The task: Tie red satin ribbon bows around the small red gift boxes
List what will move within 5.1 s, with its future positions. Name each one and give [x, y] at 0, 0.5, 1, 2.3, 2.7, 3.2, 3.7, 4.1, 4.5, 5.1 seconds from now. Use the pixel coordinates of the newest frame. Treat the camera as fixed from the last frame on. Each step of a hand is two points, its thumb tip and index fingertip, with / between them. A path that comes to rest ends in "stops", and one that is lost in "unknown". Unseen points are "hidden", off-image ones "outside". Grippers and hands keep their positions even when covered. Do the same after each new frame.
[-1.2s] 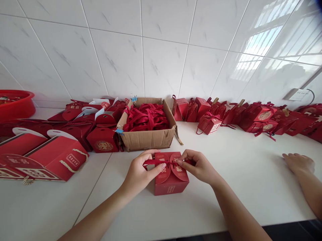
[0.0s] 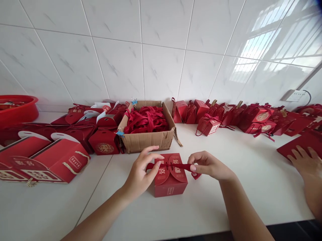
red satin ribbon: [170, 165] [176, 160] [175, 159] [172, 159] [170, 159] [168, 160] [166, 151] [170, 149] [171, 152] [170, 155]
left hand: [158, 162]/[163, 160] [157, 163]/[171, 169] [171, 154]/[174, 158] [171, 149]/[169, 153] [162, 160]/[157, 165] [161, 161]/[151, 171] [175, 141]/[178, 146] [170, 141]/[168, 143] [166, 154]/[164, 156] [171, 162]/[174, 163]
right hand: [189, 168]/[191, 172] [189, 162]/[179, 157] [181, 163]/[180, 160] [173, 160]/[172, 164] [173, 160]/[171, 166] [170, 160]/[171, 168] [169, 164]/[169, 171] [171, 158]/[172, 170] [172, 159]/[171, 169] [173, 162]/[176, 159]

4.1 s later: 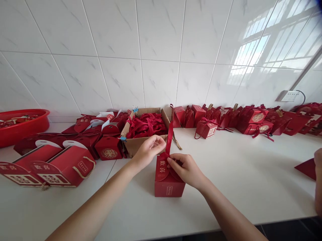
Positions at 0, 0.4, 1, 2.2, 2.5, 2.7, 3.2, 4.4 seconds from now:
small red gift box: [169, 177] [169, 179] [167, 179] [167, 178] [166, 179] [166, 179] [166, 179] [163, 183]
red satin ribbon: [168, 151] [169, 153] [168, 156] [169, 160] stops
left hand: [167, 143]/[166, 145] [164, 155]/[162, 157] [169, 163]/[173, 164] [170, 164]/[166, 165] [168, 164]/[166, 164] [165, 164]/[166, 165] stops
right hand: [168, 159]/[170, 170] [170, 159]/[169, 169] [171, 162]/[174, 160] [174, 162]/[173, 159] [175, 161]/[174, 159] [174, 161]/[175, 159] [172, 165]/[168, 161] [167, 163]/[167, 170]

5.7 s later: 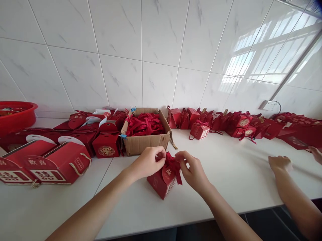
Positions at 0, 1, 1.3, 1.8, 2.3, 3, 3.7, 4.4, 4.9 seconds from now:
small red gift box: [163, 178] [165, 177] [165, 174] stops
left hand: [165, 158]/[166, 162] [167, 157]/[168, 159] [165, 156]/[165, 154] [162, 156]/[166, 154] [163, 160]/[162, 161] [165, 160]/[162, 163] [165, 158]/[164, 160] [165, 156]/[165, 154] [165, 153]/[166, 153]
right hand: [180, 162]/[174, 159] [173, 157]/[167, 155] [175, 156]/[164, 161] [178, 158]/[166, 168] stops

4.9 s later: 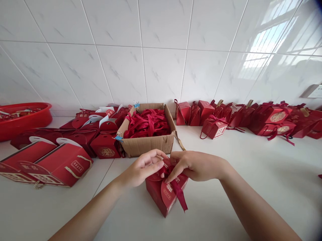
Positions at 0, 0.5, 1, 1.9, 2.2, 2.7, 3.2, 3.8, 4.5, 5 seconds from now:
left hand: [165, 163]/[167, 161] [168, 161]/[169, 164] [173, 163]/[173, 171] [166, 157]/[169, 167] [172, 165]/[168, 174] [170, 171]/[164, 178] [174, 174]/[166, 175] [175, 169]/[167, 178] [174, 170]/[164, 180] [175, 173]/[172, 180]
right hand: [185, 169]/[165, 185] [182, 168]/[170, 167] [182, 167]/[175, 169] [179, 165]/[176, 161] [177, 161]/[184, 167] [180, 160]/[186, 165] [181, 159]/[185, 165] [180, 160]/[185, 166] [183, 161]/[185, 166] [182, 160]/[182, 164]

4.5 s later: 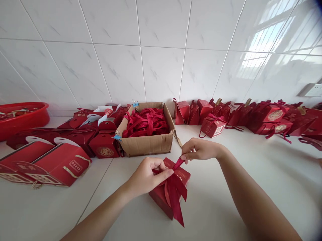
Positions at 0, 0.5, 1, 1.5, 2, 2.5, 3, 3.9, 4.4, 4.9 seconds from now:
small red gift box: [169, 189] [169, 189] [169, 187] [169, 186] [169, 186] [163, 191] [164, 193] [163, 194] [180, 185] [243, 137]
red satin ribbon: [173, 174] [172, 175] [171, 172] [171, 172] [171, 172] [170, 178] [170, 178] [167, 178] [184, 172] [248, 128]
left hand: [173, 168]/[163, 178] [175, 172]/[171, 179] [171, 166]/[171, 174] [155, 152]/[166, 161] [160, 156]/[170, 160] [171, 174]/[168, 177] [170, 176]/[166, 180] [164, 162]/[166, 166] [161, 161]/[165, 152] [169, 179]/[173, 167]
right hand: [182, 159]/[184, 164] [181, 158]/[181, 163] [183, 158]/[185, 162] [193, 151]/[196, 155] [191, 191]/[188, 191] [191, 193]/[184, 195] [190, 197]/[186, 204] [182, 222]/[178, 166] [186, 208]/[197, 164] [231, 145]/[251, 144]

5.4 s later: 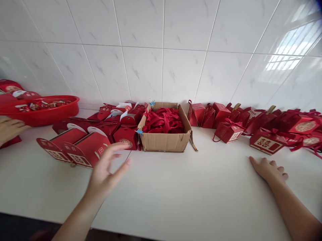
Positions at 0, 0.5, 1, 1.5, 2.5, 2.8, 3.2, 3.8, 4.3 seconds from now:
small red gift box with rope handle: [90, 149] [98, 156] [107, 162] [174, 177] [184, 166] [181, 166] [180, 171] stops
red satin ribbon: hidden hidden hidden hidden hidden hidden hidden [169, 123] [247, 96]
right hand: [250, 156]/[262, 159] [251, 158]/[262, 161] [252, 156]/[262, 160] [252, 156]/[263, 160] [214, 148]/[195, 148] [197, 171]/[187, 159] [191, 184]/[182, 170] [173, 125]/[169, 123] [231, 90]/[227, 89]

